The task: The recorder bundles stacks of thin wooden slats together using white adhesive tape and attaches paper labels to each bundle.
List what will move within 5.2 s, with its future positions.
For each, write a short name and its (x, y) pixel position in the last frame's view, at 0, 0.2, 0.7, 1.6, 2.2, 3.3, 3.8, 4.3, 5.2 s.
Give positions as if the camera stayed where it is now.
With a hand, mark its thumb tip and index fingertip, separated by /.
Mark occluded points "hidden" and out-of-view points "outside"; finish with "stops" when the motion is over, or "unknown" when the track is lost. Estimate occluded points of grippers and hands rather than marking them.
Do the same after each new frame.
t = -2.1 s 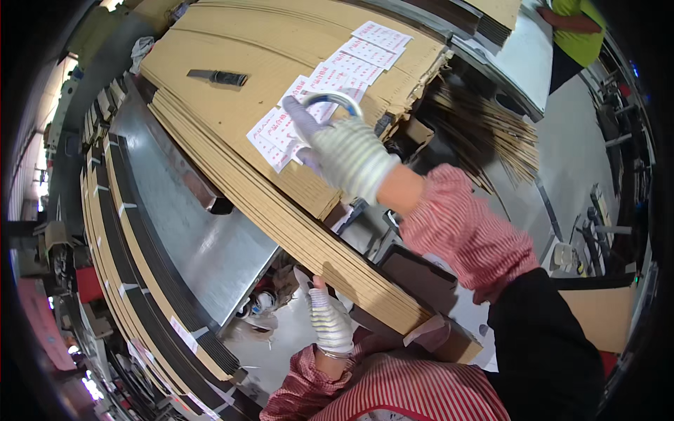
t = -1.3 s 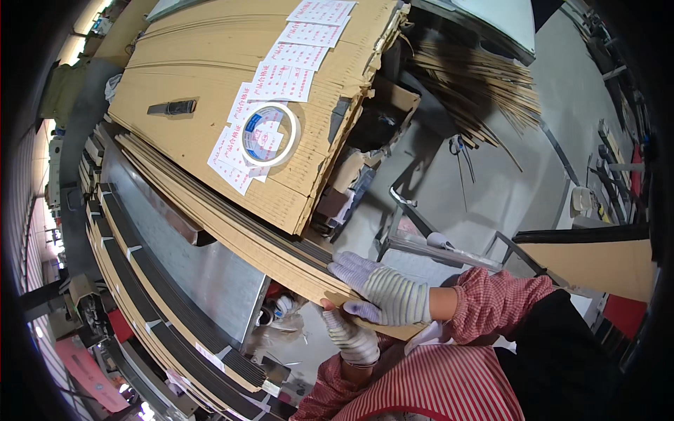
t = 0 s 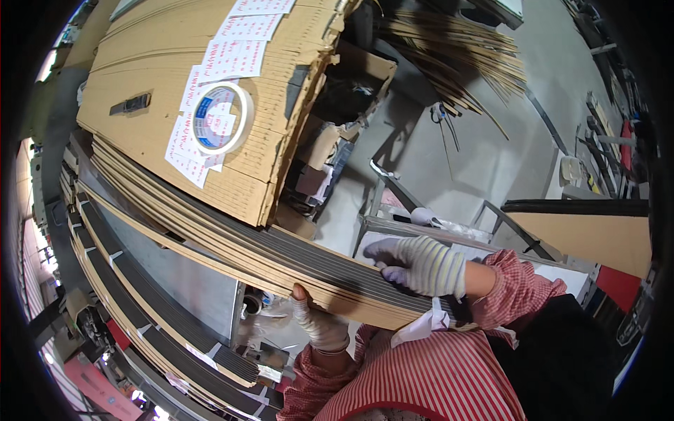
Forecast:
bundle of thin wooden slats: (263, 263) (278, 266) (284, 268) (283, 286) (283, 282) (247, 265) (218, 247) (214, 223) (220, 218)
left hand: (294, 292)/(303, 264) (288, 293)/(301, 263) (283, 295)/(304, 262) (292, 312)/(313, 277) (297, 313)/(314, 274) (302, 307)/(317, 267) (287, 274)/(307, 246) (267, 254)/(271, 235) (284, 244)/(275, 234)
right hand: (385, 269)/(370, 252) (423, 278)/(410, 268) (423, 303)/(418, 294) (385, 298)/(378, 290) (377, 299)/(377, 286) (352, 274)/(344, 262) (294, 287)/(317, 255) (278, 253)/(285, 215) (287, 255)/(290, 211)

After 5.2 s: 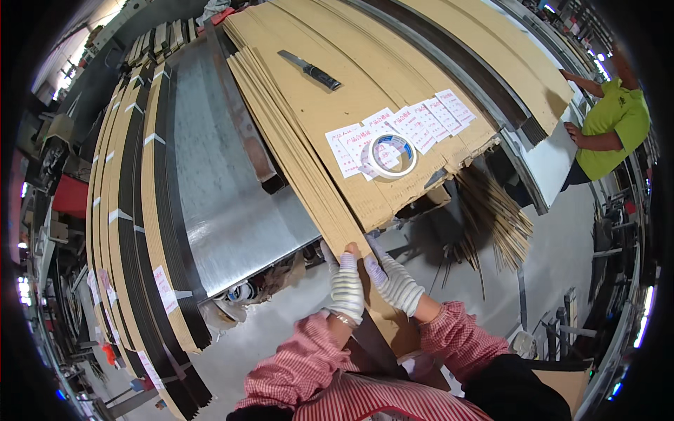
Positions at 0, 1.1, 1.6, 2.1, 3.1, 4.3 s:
bundle of thin wooden slats: (326, 205) (322, 205) (334, 215) (345, 228) (345, 228) (348, 235)
long rusty metal bar: (242, 121) (242, 121) (241, 117) (255, 145) stops
left hand: (350, 255)/(329, 248) (336, 232)/(339, 234) (267, 197)/(247, 175) (316, 262)/(292, 234) (345, 264)/(351, 275) (369, 268)/(340, 234)
right hand: (367, 259)/(371, 239) (360, 290)/(373, 241) (357, 293)/(359, 251) (396, 187)/(395, 160) (372, 248)/(361, 256) (382, 244)/(385, 241)

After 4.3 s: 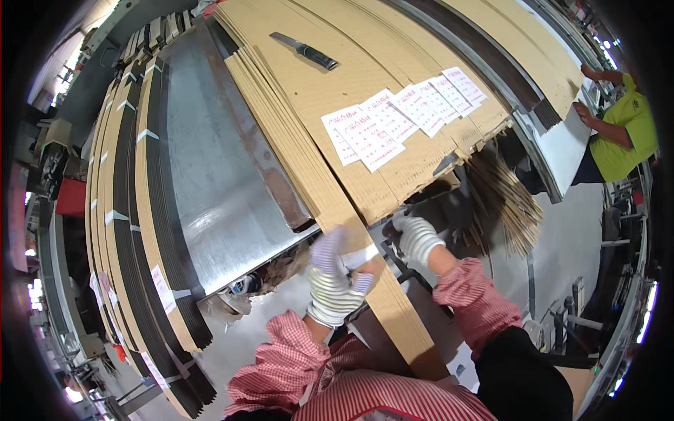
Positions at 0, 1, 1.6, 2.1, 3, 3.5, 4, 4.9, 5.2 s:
roll of white adhesive tape: hidden (411, 273) (406, 268) (389, 246) (402, 219) (390, 230) (380, 240) hidden hidden
bundle of thin wooden slats: (344, 229) (370, 277) (392, 305) (391, 306) (381, 322) (381, 322) (381, 322) (381, 322) (391, 304)
long rusty metal bar: (251, 137) (251, 137) (251, 137) (251, 137) (251, 137) (251, 137) (251, 137) (258, 70) (242, 82)
left hand: (370, 264)/(336, 227) (371, 277)/(339, 265) (366, 264)/(331, 249) (347, 242)/(334, 228) (313, 267)/(312, 269) (337, 257)/(335, 264) (378, 247)/(360, 224) (365, 154)/(354, 139) (431, 378)/(446, 361)
right hand: (386, 234)/(389, 229) (383, 280)/(395, 264) (377, 267)/(388, 261) (367, 248)/(376, 243) (383, 243)/(377, 217) (353, 256)/(364, 224) (360, 271)/(372, 208) (507, 267)/(506, 255) (545, 380)/(548, 382)

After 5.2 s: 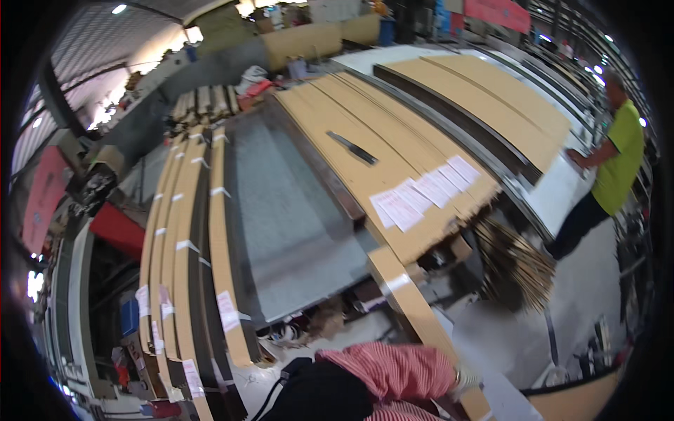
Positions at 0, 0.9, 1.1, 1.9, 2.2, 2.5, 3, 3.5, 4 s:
roll of white adhesive tape: hidden (402, 404) (385, 399) (424, 383) (436, 376) (452, 367) (477, 298) hidden hidden
bundle of thin wooden slats: (427, 321) outside outside (480, 357) (483, 362) (335, 288) (238, 208) stops
white paper label with red print: (382, 208) (382, 208) (382, 208) (382, 208) (382, 208) (382, 208) (382, 208) (382, 208) (405, 194)
left hand: (458, 396)/(470, 383) (369, 408)/(379, 391) (347, 402)/(362, 396) outside/(370, 395) (412, 394)/(427, 373) (389, 367)/(392, 334) (388, 256)/(385, 229) (406, 222)/(403, 197) (397, 188)/(389, 180)
right hand: (568, 403)/(572, 405) outside/(400, 406) outside/(371, 404) (429, 409)/(438, 369) (507, 391)/(512, 368) (448, 362)/(444, 344) (458, 292)/(457, 299) (476, 284)/(473, 293) (471, 290)/(470, 300)

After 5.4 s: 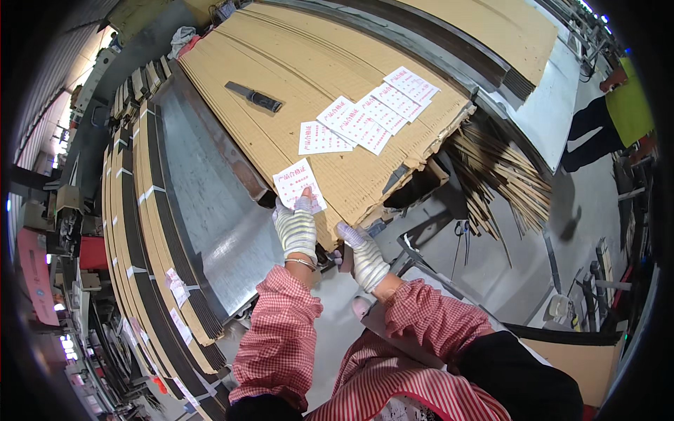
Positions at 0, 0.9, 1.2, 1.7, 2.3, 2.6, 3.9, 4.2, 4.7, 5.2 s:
roll of white adhesive tape: hidden (375, 234) (422, 269) (391, 230) (368, 324) hidden hidden hidden (396, 257) (397, 256)
bundle of thin wooden slats: (258, 153) (264, 164) (280, 192) (284, 191) (288, 188) (288, 188) (288, 188) (295, 225) (318, 230) (321, 234)
white paper label with red print: (298, 186) (323, 214) (355, 262) (340, 250) (331, 265) (331, 265) (331, 265) (397, 362) hidden hidden
left hand: (305, 191)/(293, 193) (337, 223)/(321, 218) (365, 262)/(345, 253) (346, 254)/(332, 248) (347, 303)/(341, 297) (346, 268)/(345, 264) (362, 266)/(342, 246) (412, 334)/(385, 297) (345, 260)/(334, 251) (352, 265)/(348, 254)
right hand: (343, 223)/(336, 226) (351, 237)/(365, 237) (389, 285)/(398, 264) (366, 260)/(378, 220) (366, 361)/(315, 298) (383, 242)/(379, 231) (388, 230)/(393, 221) (429, 324)/(436, 307) (365, 267)/(386, 251) (362, 275)/(380, 252)

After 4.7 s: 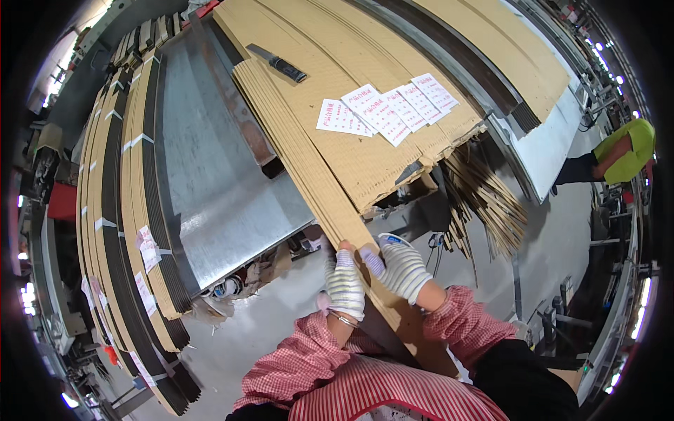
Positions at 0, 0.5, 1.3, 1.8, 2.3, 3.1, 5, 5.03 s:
roll of white adhesive tape: (395, 249) (398, 248) (392, 244) (402, 253) (393, 249) (412, 261) (312, 240) (347, 237)
bundle of thin wooden slats: (332, 205) (337, 209) (333, 207) (331, 216) (333, 216) (358, 227) (327, 201) (326, 202)
left hand: (344, 244)/(329, 234) (351, 250)/(344, 240) (359, 251)/(335, 240) (365, 260)/(344, 249) (354, 251)/(349, 241) (350, 270)/(362, 261) (330, 244)/(334, 241) (345, 239)/(349, 236)
right hand: (365, 253)/(383, 243) (363, 260)/(379, 242) (366, 253)/(382, 240) (373, 259)/(383, 246) (366, 258)/(379, 245) (371, 296)/(390, 266) (353, 263)/(368, 226) (354, 265)/(368, 229)

